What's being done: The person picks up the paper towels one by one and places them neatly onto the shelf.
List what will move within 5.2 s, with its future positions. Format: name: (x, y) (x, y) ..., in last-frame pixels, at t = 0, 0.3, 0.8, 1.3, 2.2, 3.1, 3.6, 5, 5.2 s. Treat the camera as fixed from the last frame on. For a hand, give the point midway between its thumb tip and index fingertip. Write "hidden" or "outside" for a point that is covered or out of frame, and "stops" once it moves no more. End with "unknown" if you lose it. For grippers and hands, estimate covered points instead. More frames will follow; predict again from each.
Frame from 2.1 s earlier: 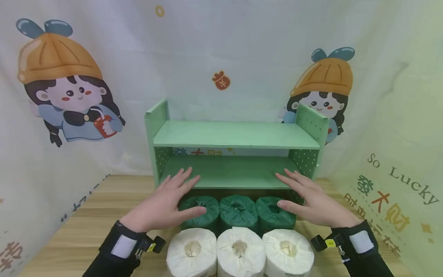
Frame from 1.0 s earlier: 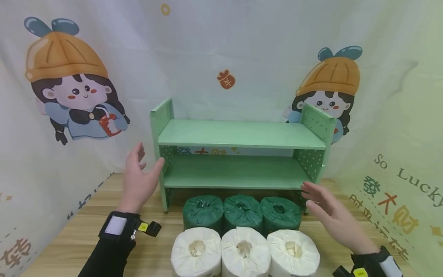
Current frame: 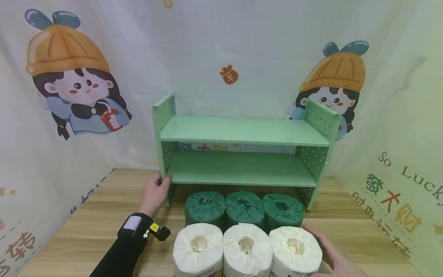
white wrapped paper roll: (294, 255) (294, 255) (294, 256) (295, 256) (298, 256) (310, 249) (301, 222) (245, 168) (243, 168)
right hand: (294, 238) (292, 242) (293, 245) (293, 245) (296, 244) (310, 238) (296, 208) (243, 164) (243, 164)

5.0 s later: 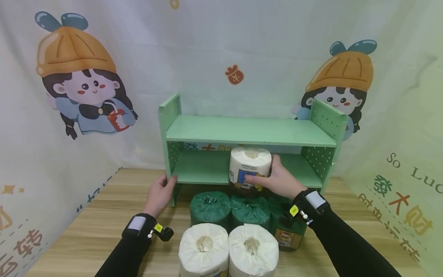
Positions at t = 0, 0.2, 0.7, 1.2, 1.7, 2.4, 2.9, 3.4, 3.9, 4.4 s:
white wrapped paper roll: (250, 168) (248, 168) (239, 164) (224, 163) (211, 161) (203, 160) stops
right hand: (249, 164) (248, 164) (238, 160) (230, 158) (219, 160) (214, 162) (221, 165) (242, 181) (255, 207) (259, 230)

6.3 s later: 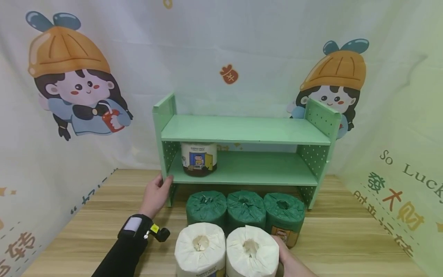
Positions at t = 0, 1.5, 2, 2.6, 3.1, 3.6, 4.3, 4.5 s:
white wrapped paper roll: (252, 256) (256, 256) (258, 255) (260, 252) (260, 235) (256, 208) (253, 180) (254, 176)
right hand: (253, 247) (258, 244) (262, 239) (261, 240) (257, 219) (253, 195) (248, 168) (248, 165)

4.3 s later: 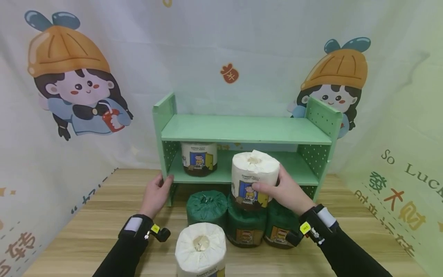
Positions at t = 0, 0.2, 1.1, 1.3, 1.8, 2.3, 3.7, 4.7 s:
white wrapped paper roll: (254, 180) (254, 176) (251, 167) (250, 165) (246, 162) stops
right hand: (248, 168) (248, 164) (249, 162) (246, 162) (247, 154) (244, 152) (245, 153) (246, 165)

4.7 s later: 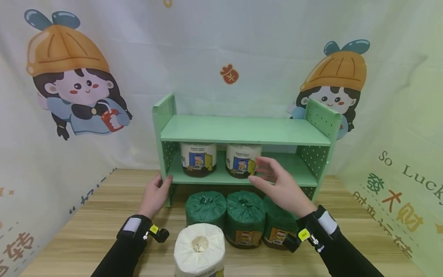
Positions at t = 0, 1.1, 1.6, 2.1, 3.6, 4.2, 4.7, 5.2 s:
white wrapped paper roll: (200, 254) (200, 254) (200, 254) (200, 255) (211, 256) (227, 245) (254, 213) (273, 187)
right hand: (246, 166) (214, 233) (210, 240) (209, 246) (216, 242) (230, 229) (252, 199) (268, 178)

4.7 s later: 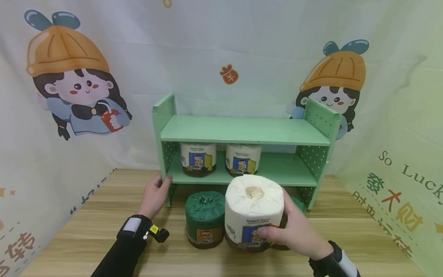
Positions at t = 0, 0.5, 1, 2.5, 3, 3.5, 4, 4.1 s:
white wrapped paper roll: (253, 213) (273, 187) (288, 179) (285, 163) stops
right hand: (252, 199) (268, 178) (281, 170) (286, 158) (283, 158) (284, 159) (293, 162) (295, 162)

